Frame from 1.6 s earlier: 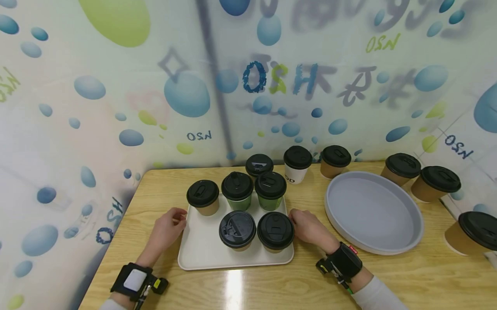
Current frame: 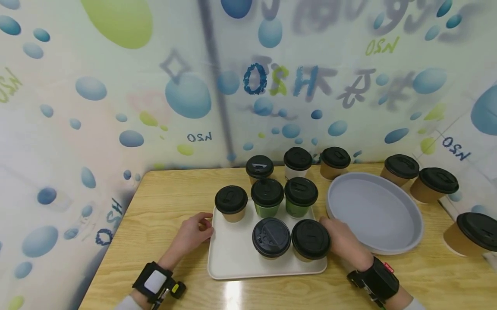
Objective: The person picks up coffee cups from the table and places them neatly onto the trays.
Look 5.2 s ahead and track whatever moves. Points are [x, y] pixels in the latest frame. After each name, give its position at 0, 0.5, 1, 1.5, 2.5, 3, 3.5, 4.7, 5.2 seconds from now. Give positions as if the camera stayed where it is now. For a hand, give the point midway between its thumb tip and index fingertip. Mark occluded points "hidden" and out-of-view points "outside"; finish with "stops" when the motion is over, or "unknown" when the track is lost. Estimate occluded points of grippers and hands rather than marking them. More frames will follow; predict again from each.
white rectangular tray: [266, 239] [279, 242] [279, 242] [282, 242] stops
brown cup with black lid: [271, 239] [285, 242] stops
brown cup with black lid: [259, 171] [259, 171] [259, 171] [259, 171] [260, 170] [243, 168] [224, 172] [216, 197] [225, 217]
left hand: [209, 224] [219, 225] [225, 184] [241, 175] [254, 171] [239, 169] [219, 175] [210, 199] [221, 219]
right hand: [313, 236] [326, 238] [327, 237] [330, 239] stops

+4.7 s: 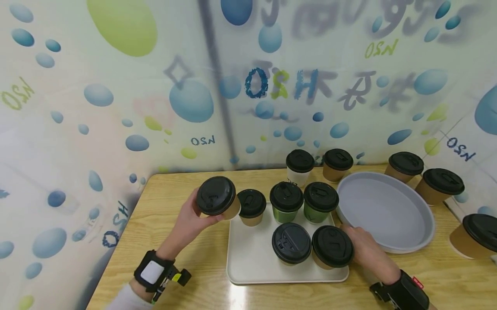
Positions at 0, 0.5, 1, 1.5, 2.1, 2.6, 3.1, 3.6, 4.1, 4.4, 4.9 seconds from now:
white rectangular tray: [287, 243] [287, 243] [287, 243] [287, 243] [287, 243] [286, 242] [278, 241] [250, 231] [222, 216] [209, 211] [202, 208]
brown cup with black lid: [291, 245] [291, 245] [291, 245] [291, 245] [291, 245] [291, 245] [282, 243] [251, 232] [222, 215] [208, 210] [202, 207]
brown cup with black lid: [219, 199] [227, 218] [241, 236] [248, 243] [250, 244] [250, 245] [241, 243] [213, 233] [186, 218] [174, 212] [168, 210]
left hand: [213, 201] [223, 221] [238, 240] [245, 248] [245, 248] [222, 235] [219, 238] [194, 229] [167, 220] [155, 216] [148, 214]
right hand: [335, 242] [335, 242] [334, 242] [334, 242] [333, 243] [332, 243] [325, 241] [300, 229] [268, 213] [255, 208] [248, 206]

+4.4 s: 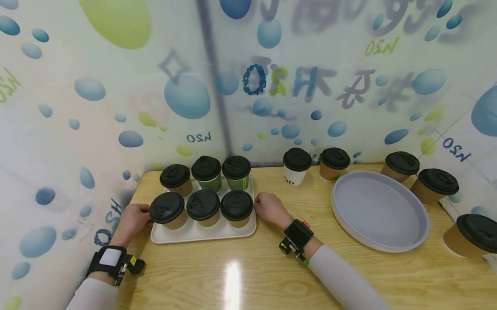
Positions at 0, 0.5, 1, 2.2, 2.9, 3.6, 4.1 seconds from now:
round gray tray: [380, 211] [380, 211] [380, 211] [379, 211] [378, 210] [353, 217] [326, 226]
left hand: [149, 214] [142, 212] [130, 196] [254, 228] [264, 239] [270, 245] [274, 243]
right hand: [251, 206] [244, 204] [271, 201] [411, 198] [418, 204] [393, 212] [363, 217]

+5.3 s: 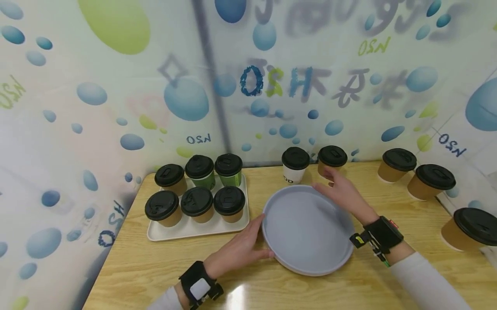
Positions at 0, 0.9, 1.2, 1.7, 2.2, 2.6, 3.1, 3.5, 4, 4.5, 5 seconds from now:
white cup with black lid: [294, 165] [294, 165] [294, 165] [303, 159] [302, 180] [300, 189] [300, 189] [295, 190] stops
left hand: [267, 232] [267, 233] [267, 234] [266, 233] [266, 233] [266, 233] [266, 233] [267, 236] [267, 245] [266, 248] [268, 249]
right hand: [315, 175] [289, 164] [290, 162] [303, 159] [300, 180] [297, 188] [300, 188] [323, 185] [345, 175] [343, 166] [331, 163]

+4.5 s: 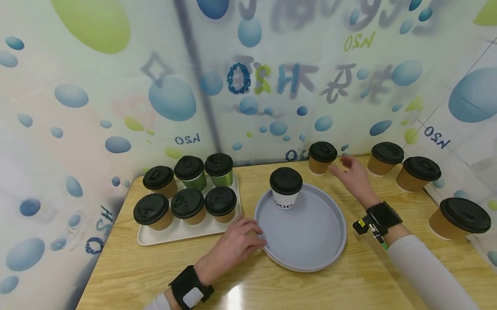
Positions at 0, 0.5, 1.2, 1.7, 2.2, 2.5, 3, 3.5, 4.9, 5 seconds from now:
brown cup with black lid: [322, 158] [321, 157] [319, 158] [327, 159] [329, 164] [326, 172] [319, 186] [316, 192] [310, 191] [310, 191]
right hand: [333, 162] [322, 159] [310, 158] [319, 157] [322, 164] [321, 172] [317, 186] [314, 193] [327, 191] [332, 187]

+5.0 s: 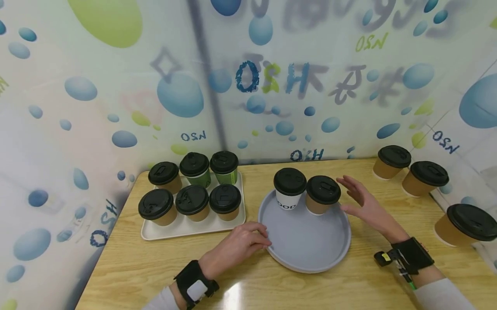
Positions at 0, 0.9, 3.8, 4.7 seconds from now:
brown cup with black lid: [465, 226] [465, 226] [451, 213] [372, 199]
right hand: [338, 189] [369, 181] [465, 205] [374, 195]

